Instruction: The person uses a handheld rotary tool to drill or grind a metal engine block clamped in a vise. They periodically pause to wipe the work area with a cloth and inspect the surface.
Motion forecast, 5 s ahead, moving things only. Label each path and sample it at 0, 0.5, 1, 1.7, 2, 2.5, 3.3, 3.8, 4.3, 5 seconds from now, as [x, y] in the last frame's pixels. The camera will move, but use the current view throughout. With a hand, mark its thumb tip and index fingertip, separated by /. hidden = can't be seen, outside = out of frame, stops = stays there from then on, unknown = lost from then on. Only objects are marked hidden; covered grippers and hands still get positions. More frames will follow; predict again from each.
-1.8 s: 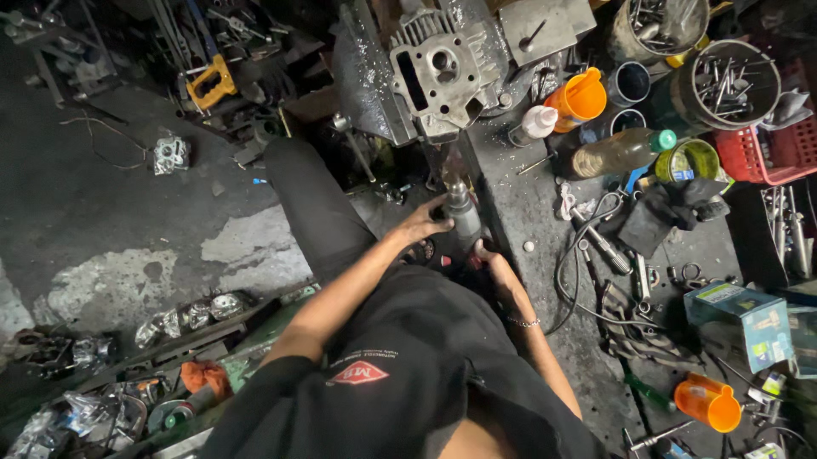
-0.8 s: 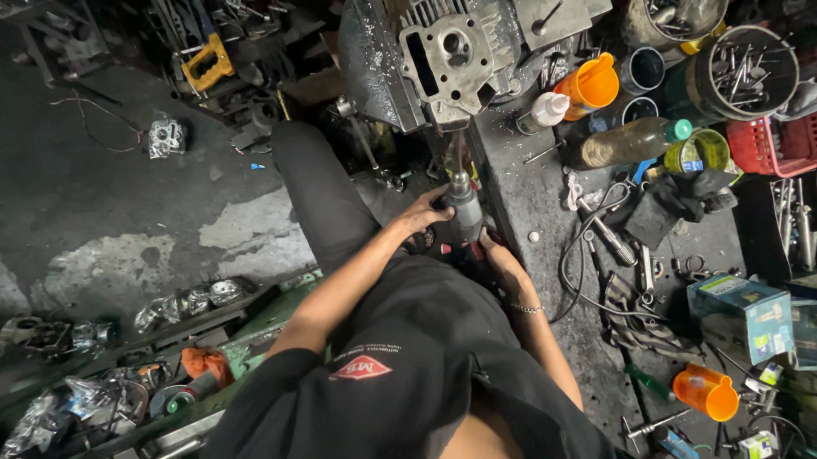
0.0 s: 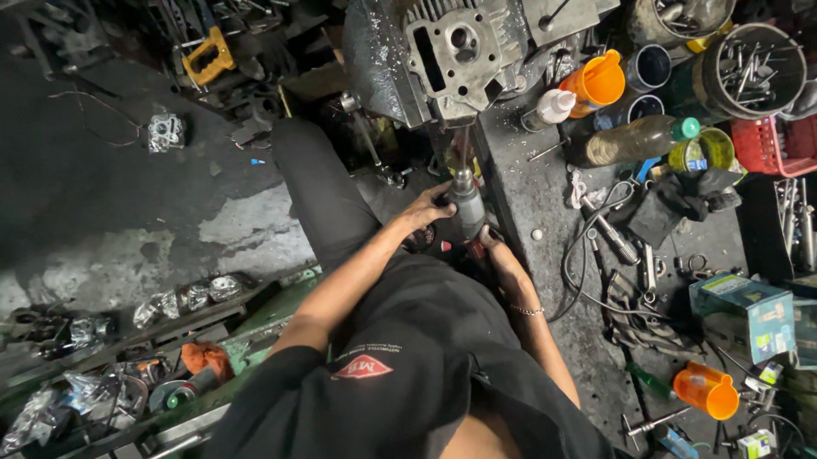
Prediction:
right hand: [482, 227]/[465, 236] [480, 235]/[469, 240] [472, 242]/[466, 237] [473, 244]/[472, 232] [473, 245]/[472, 232] [473, 244]/[473, 231] [478, 244]/[486, 232] [478, 248]/[477, 237] [480, 246]/[488, 233] [480, 248]/[478, 235]

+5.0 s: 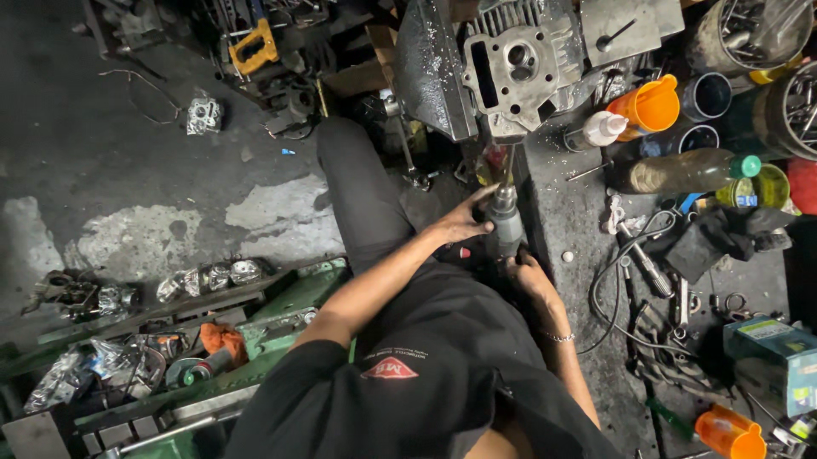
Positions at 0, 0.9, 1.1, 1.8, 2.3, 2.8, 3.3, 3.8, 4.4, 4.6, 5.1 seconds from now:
left hand: [492, 232]/[499, 185] [487, 228]/[493, 196] [485, 225]/[494, 196] [489, 221]/[491, 193] [490, 221]/[496, 200] [490, 219]/[492, 196] [489, 217]/[493, 197] [487, 216]/[485, 192] stops

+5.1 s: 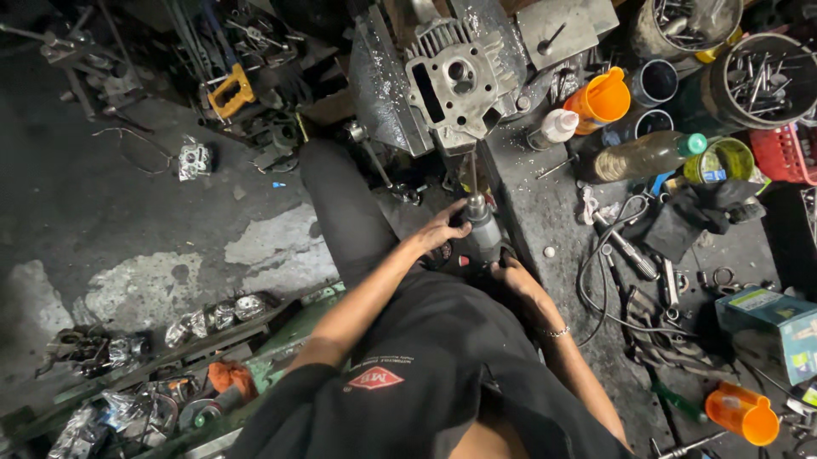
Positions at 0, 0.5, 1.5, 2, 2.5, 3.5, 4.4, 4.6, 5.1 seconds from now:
gray electric drill with long bit: [484, 231] [476, 223] [475, 229] [474, 229] [470, 228] [467, 228] [470, 226] [472, 228] [470, 220]
right hand: [492, 265]/[503, 257] [491, 256]/[492, 242] [463, 100]/[436, 57] [463, 105]/[448, 76] [471, 87]/[470, 62] [469, 117]/[450, 77] [490, 118]/[438, 55] [482, 127]/[433, 86] [502, 228]/[498, 211]

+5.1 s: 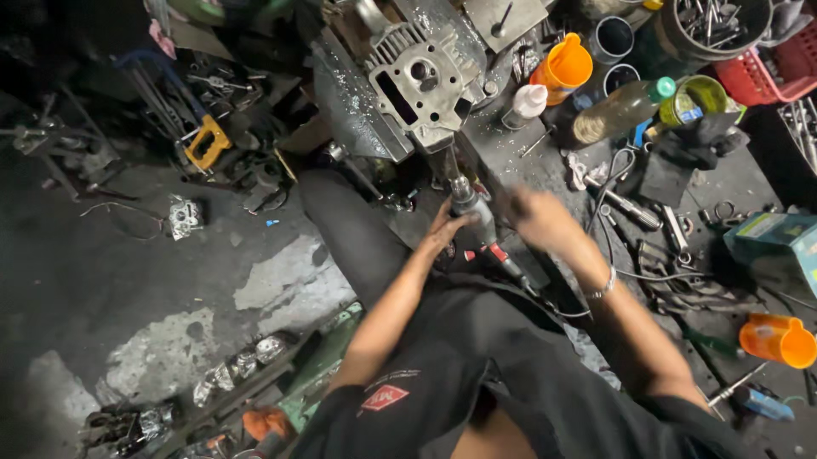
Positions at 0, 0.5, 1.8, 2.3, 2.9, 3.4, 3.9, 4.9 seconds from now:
gray electric drill with long bit: [475, 215] [477, 218] [488, 217] [489, 217] [486, 216] [485, 214] [486, 214] [491, 213]
left hand: [477, 218]/[471, 192] [480, 216]/[476, 195] [500, 205]/[493, 193] [498, 204]/[490, 189] [499, 202]/[488, 184] [493, 184]/[483, 195] [494, 186]/[487, 194] [467, 137]/[484, 136]
right hand: [513, 217]/[504, 200] [491, 253]/[486, 247] [501, 245]/[495, 235] [493, 249]/[494, 247] [496, 239]/[494, 250] [498, 242]/[494, 246] [498, 241]/[495, 249] [497, 249]/[495, 246]

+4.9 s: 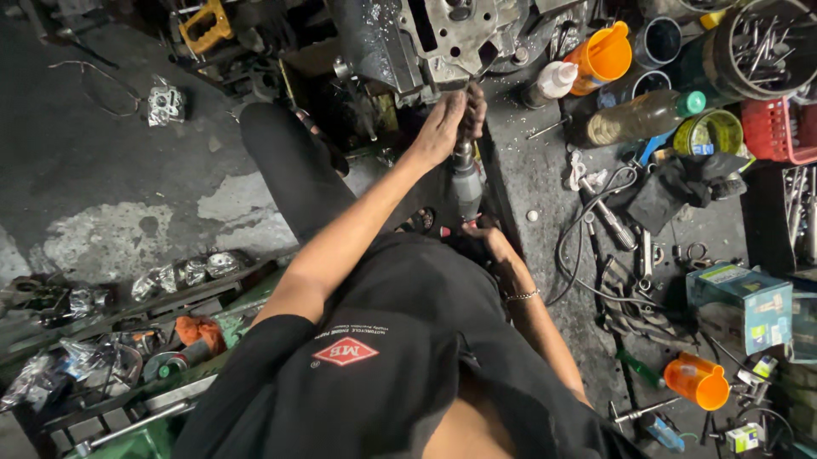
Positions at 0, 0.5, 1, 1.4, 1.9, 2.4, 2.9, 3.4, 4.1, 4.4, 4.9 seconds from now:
left hand: [460, 92]/[480, 98] [460, 96]/[469, 114] [460, 97]/[473, 115] [449, 95]/[476, 112] [451, 102]/[473, 113] [454, 106]/[480, 88] [458, 104]/[476, 109] [460, 96]/[478, 103] stops

